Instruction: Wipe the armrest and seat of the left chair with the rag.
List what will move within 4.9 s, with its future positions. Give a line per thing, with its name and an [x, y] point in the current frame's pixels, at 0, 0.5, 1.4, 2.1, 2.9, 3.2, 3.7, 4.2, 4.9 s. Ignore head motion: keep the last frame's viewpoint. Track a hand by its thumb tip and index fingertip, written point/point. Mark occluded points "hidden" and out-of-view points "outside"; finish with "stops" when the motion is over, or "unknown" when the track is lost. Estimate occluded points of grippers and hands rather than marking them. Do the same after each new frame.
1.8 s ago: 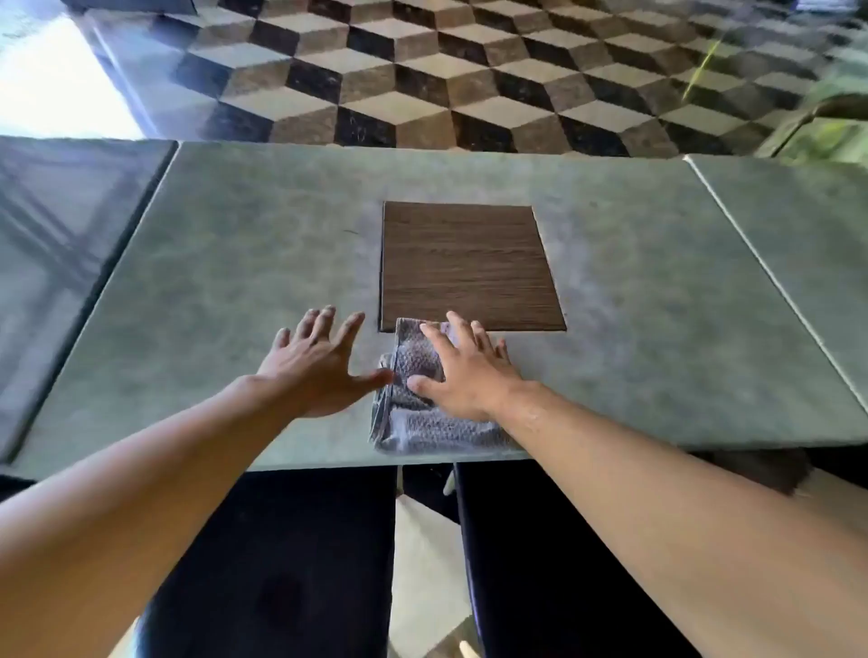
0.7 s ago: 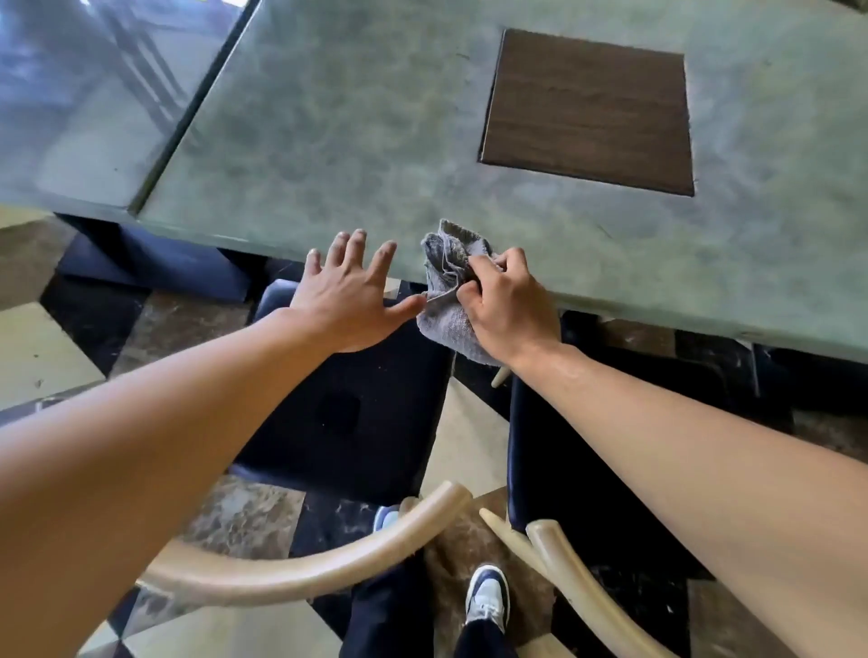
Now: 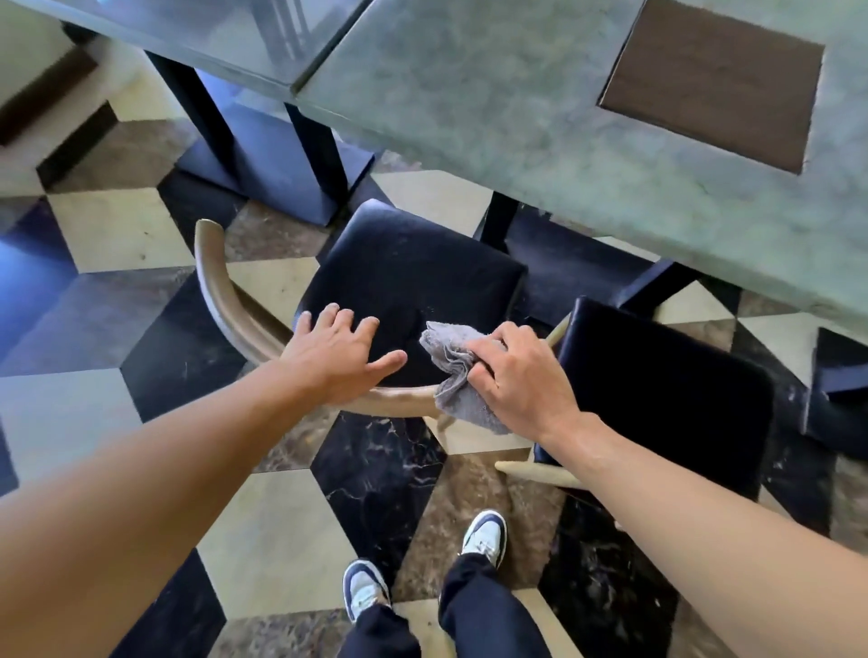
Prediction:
grey rag: [458, 369] [362, 380] [469, 371] [317, 360] [192, 296] [178, 248] [176, 265] [160, 201] [250, 266]
left hand: [401, 355]/[371, 321] [325, 351]/[311, 378] [327, 350]/[320, 377] [298, 359]/[314, 355] [172, 264]/[202, 241] [162, 266]/[184, 225] [151, 254]/[192, 228] [125, 236]/[151, 246] [227, 220]/[236, 232]
right hand: [480, 360]/[474, 349] [358, 405]/[384, 371] [469, 357]/[488, 375] [298, 380]/[345, 364] [189, 333]/[233, 288] [172, 283]/[222, 244] [174, 298]/[224, 255] [179, 224]/[193, 211] [251, 279]/[241, 286]

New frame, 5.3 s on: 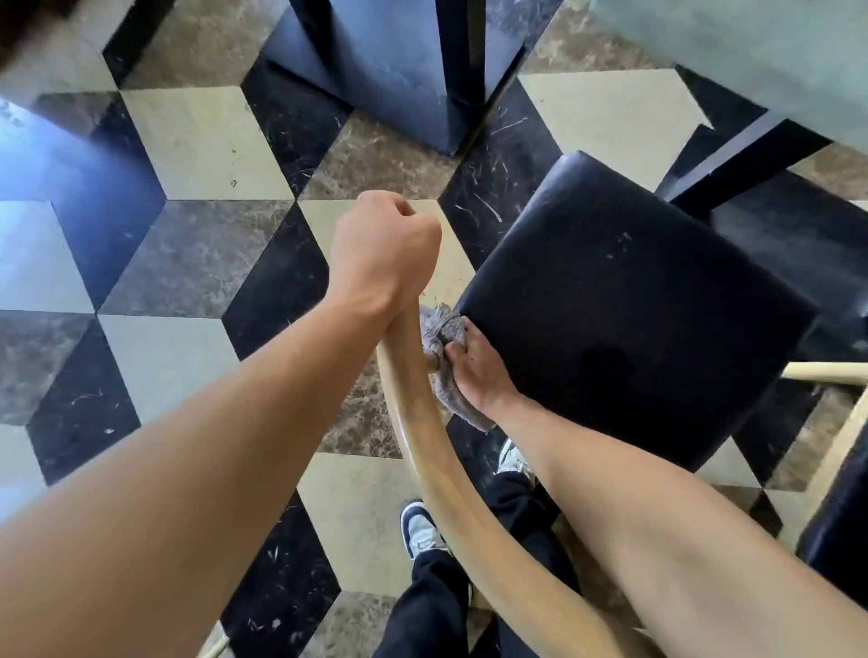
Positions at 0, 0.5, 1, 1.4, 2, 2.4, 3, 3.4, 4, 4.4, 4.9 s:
grey rag: [445, 355] [433, 360] [444, 352] [433, 353] [516, 505] outside [765, 626] [656, 528] [757, 627] [646, 503] [813, 370]
left hand: [416, 231]/[426, 244] [405, 217]/[416, 234] [408, 220]/[410, 240] [406, 212]/[402, 239] [422, 205]/[405, 219] [440, 210]/[417, 208] [635, 395]/[626, 401] [658, 395]/[640, 402] [635, 410]/[619, 418] [616, 422]/[603, 430] [630, 392]/[621, 406]
right hand: [451, 346]/[449, 331] [427, 307]/[378, 338] [429, 322]/[414, 347] [423, 318]/[387, 352] [519, 510]/[501, 479] outside [749, 645]/[724, 606] [643, 536]/[673, 531] [766, 649]/outside [648, 503]/[655, 498] [819, 375]/[831, 376]

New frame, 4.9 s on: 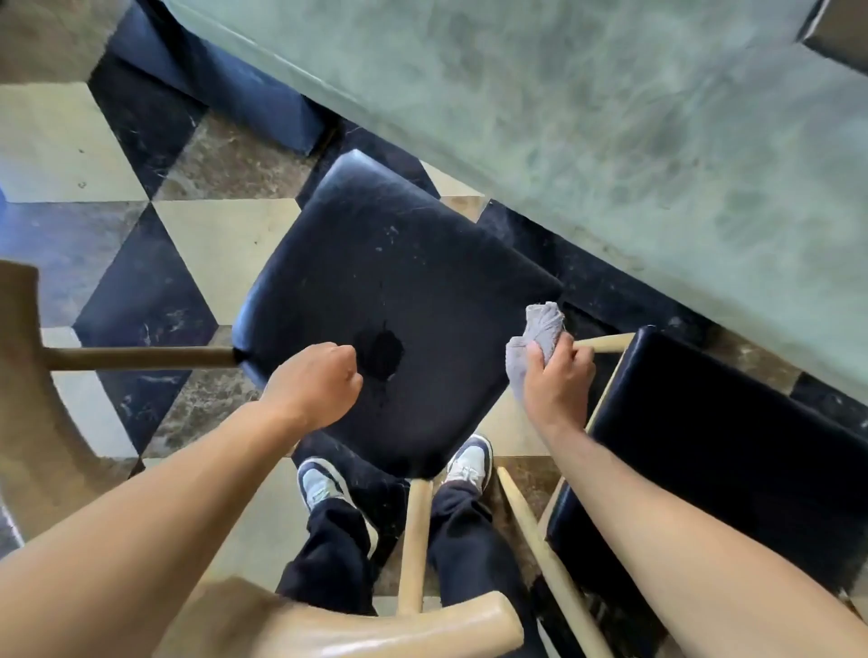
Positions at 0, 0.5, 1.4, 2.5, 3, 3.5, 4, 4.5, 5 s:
grey rag: [534, 342] [535, 286] [365, 171] [520, 262] [340, 183] [349, 174] [265, 269] [269, 278] [362, 175]
left hand: [349, 371]/[340, 384] [338, 254]/[323, 205] [336, 252]/[320, 208] [327, 255]/[307, 204] [276, 231]/[254, 230] [243, 136]/[242, 149] [188, 243]/[193, 255] [203, 225]/[192, 245] [289, 170]/[278, 188]
right hand: [534, 346]/[552, 346] [535, 264]/[546, 277] [302, 167]/[322, 171] [516, 224]/[527, 246] [273, 198]/[297, 205] [304, 162]/[324, 171] [219, 299]/[246, 291] [210, 311]/[237, 312] [332, 140]/[353, 154]

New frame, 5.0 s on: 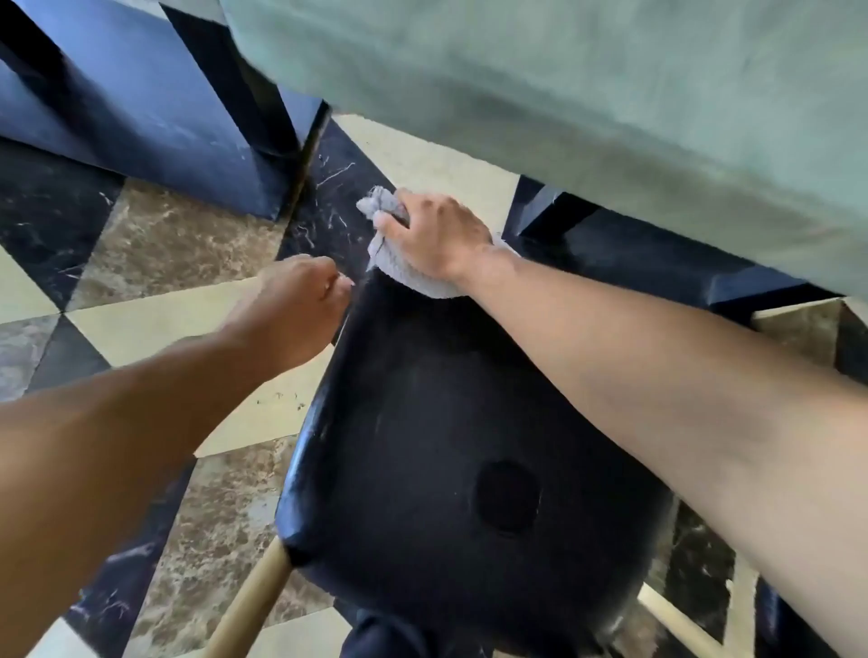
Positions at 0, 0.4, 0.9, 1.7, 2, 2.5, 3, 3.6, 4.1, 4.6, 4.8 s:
grey rag: [420, 255] [632, 340] [718, 440] [500, 334] [540, 314] [573, 370] [556, 398] [684, 461] [714, 428] [694, 425] [672, 371]
wooden chair with black seat: [488, 448] [488, 448] [488, 448] [488, 448] [488, 448] [488, 448] [488, 448] [488, 448] [488, 448] [510, 448] [494, 424]
left hand: [336, 273]/[326, 303] [480, 287]/[464, 307] [571, 345]/[559, 342] [376, 358]/[410, 347] [328, 345]/[336, 332] [353, 355]/[357, 338] [420, 347]/[413, 322] [508, 363]/[496, 329] [491, 365]/[482, 330] [443, 355]/[423, 290] [410, 338]/[384, 278]
right hand: [380, 216]/[398, 227] [621, 290]/[605, 292] [767, 400]/[742, 403] [473, 375]/[455, 339] [491, 286]/[499, 262] [538, 398]/[529, 354] [524, 439]/[512, 386] [632, 482]/[650, 434] [682, 439]/[701, 396] [688, 406]/[733, 393] [663, 353]/[709, 335]

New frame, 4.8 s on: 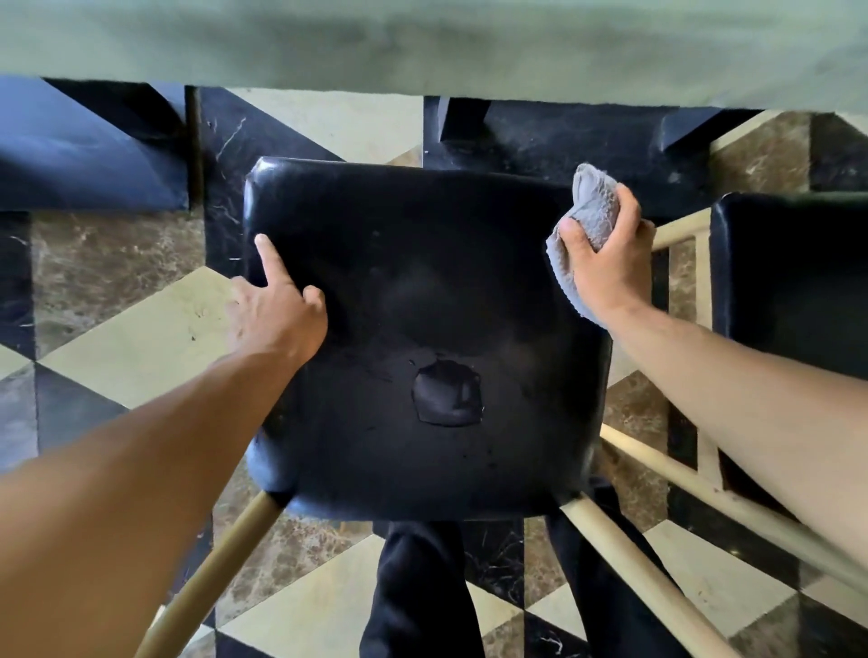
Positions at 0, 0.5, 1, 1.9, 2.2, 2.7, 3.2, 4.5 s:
grey rag: [583, 237] [571, 240] [558, 414] [343, 397] [449, 448] [381, 258] [394, 491] [303, 338]
left hand: [304, 286]/[257, 235] [357, 276]/[323, 228] [348, 357]/[321, 329] [245, 363]/[215, 347] [253, 345]/[226, 338] [214, 309]/[196, 301] [205, 308]/[185, 300] [202, 400]/[217, 324]
right hand: [567, 221]/[613, 187] [535, 281]/[546, 228] [583, 467]/[538, 444] [324, 462]/[289, 434] [475, 492]/[429, 487] [347, 307]/[332, 263] [411, 524]/[372, 531] [265, 393]/[248, 353]

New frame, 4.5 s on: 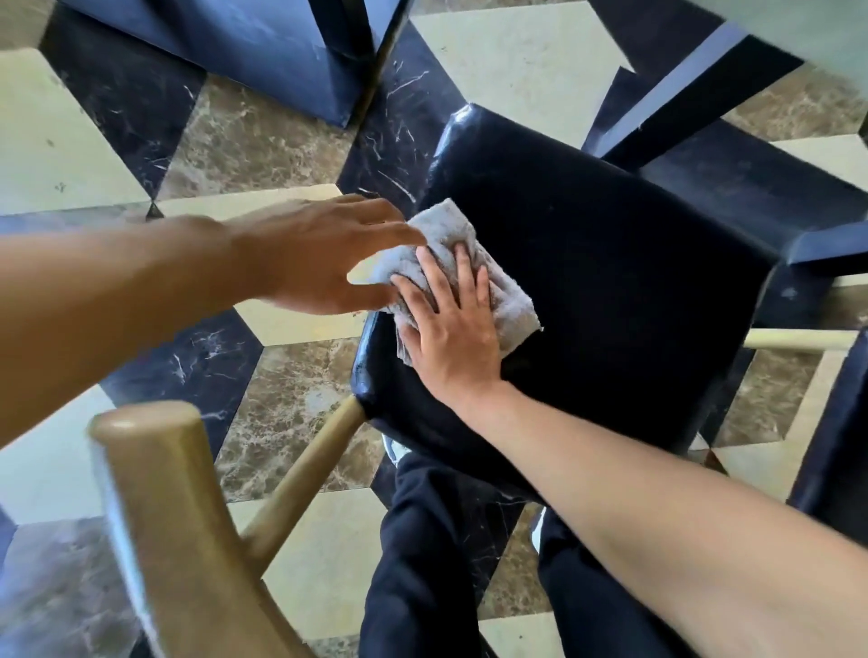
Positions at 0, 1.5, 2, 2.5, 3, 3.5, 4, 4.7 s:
grey rag: [458, 282] [408, 289] [447, 185] [435, 180] [648, 198] [673, 214] [746, 296] [699, 389]
left hand: [402, 293]/[427, 235] [281, 264]/[311, 237] [336, 192]/[362, 181] [417, 109]/[430, 102] [496, 127]/[510, 104] [585, 202]/[599, 179] [658, 278]/[660, 248] [668, 340]/[688, 300]
right hand: [405, 315]/[403, 274] [350, 337]/[366, 317] [376, 222]/[403, 220] [383, 223]/[409, 214] [632, 157]/[637, 166] [621, 201]/[635, 181] [771, 279]/[764, 280] [711, 371]/[727, 353]

